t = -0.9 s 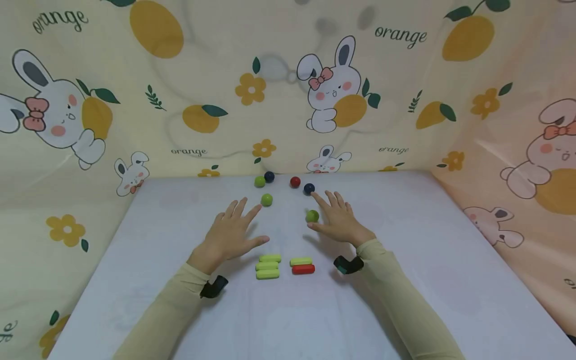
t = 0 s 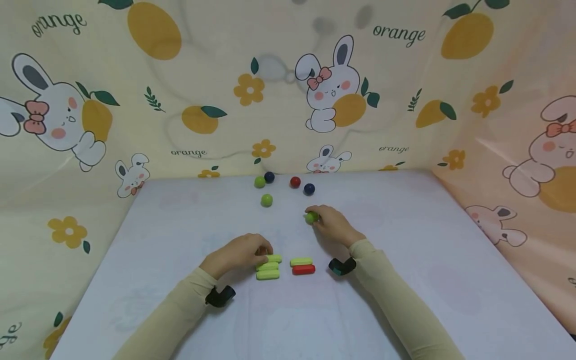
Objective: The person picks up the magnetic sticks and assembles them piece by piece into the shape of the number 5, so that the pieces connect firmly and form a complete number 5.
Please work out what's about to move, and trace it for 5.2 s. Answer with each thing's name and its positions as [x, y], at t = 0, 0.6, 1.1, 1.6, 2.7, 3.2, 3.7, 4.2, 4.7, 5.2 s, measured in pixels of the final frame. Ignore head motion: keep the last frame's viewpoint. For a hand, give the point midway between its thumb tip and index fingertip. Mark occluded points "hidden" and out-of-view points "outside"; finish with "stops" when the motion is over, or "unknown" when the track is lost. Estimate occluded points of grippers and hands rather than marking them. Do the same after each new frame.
lime green magnetic stick: [271, 259] [275, 244] [276, 237] [280, 232] stops
green magnetic ball: [311, 217] [313, 218] [310, 220] [304, 224] [299, 231] stops
green magnetic ball: [266, 200] [266, 200] [266, 200] [266, 200] [266, 200] [266, 200] [266, 200] [266, 202] [259, 208] [258, 215]
left hand: [275, 258] [278, 244] [280, 236] [284, 232] [284, 231] [270, 217] [273, 199] [273, 202] [268, 206] [265, 214]
right hand: [315, 216] [318, 217] [314, 220] [309, 224] [300, 232] stops

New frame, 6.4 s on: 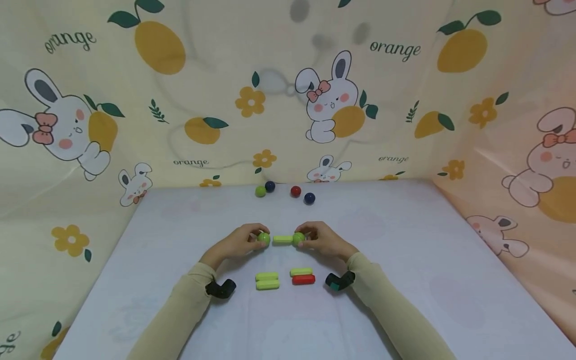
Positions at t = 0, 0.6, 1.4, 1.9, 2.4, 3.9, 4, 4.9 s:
left hand: [274, 239] [276, 241] [273, 240] [269, 237] [266, 236] [274, 269] stops

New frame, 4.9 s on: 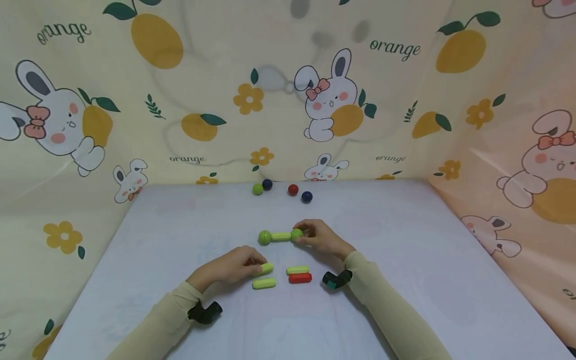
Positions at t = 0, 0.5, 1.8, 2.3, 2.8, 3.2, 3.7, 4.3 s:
lime green magnetic stick: [264, 268] [261, 255] [264, 251] [265, 252] [265, 251] [264, 252] [265, 251] [266, 244]
left hand: [270, 267] [268, 255] [270, 249] [270, 249] [270, 249] [271, 248] [271, 248] [272, 243]
right hand: [299, 234] [299, 234] [299, 235] [299, 235] [299, 235] [300, 235] [304, 225] [315, 194]

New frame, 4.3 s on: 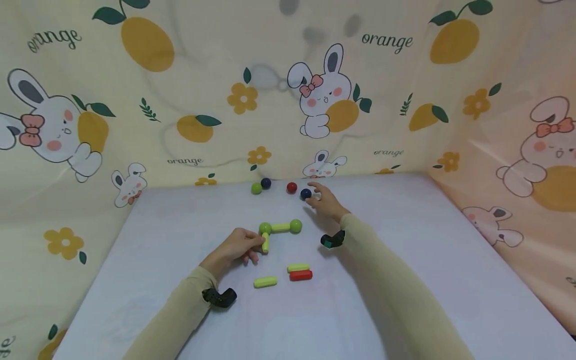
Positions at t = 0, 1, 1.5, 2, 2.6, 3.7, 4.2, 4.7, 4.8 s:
dark blue magnetic ball: [306, 194] [308, 195] [297, 217] [272, 248] [265, 257] stops
right hand: [313, 191] [313, 196] [300, 218] [277, 249] [270, 254] [269, 248] [271, 246] [285, 224] [287, 225]

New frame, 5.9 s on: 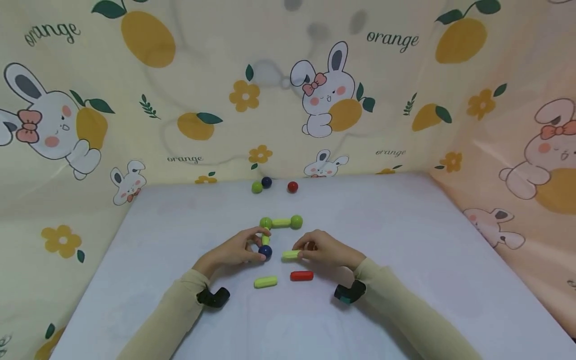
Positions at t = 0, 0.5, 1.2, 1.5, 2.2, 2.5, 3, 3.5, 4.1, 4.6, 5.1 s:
red magnetic ball: [292, 187] [292, 187] [292, 187] [292, 187] [292, 187] [292, 189] [298, 192] [302, 195] [304, 213] [302, 244] [301, 247]
right hand: [301, 253] [290, 249] [293, 236] [297, 214] [296, 185] [293, 189] [301, 193] [305, 196] [308, 214] [306, 246] [304, 249]

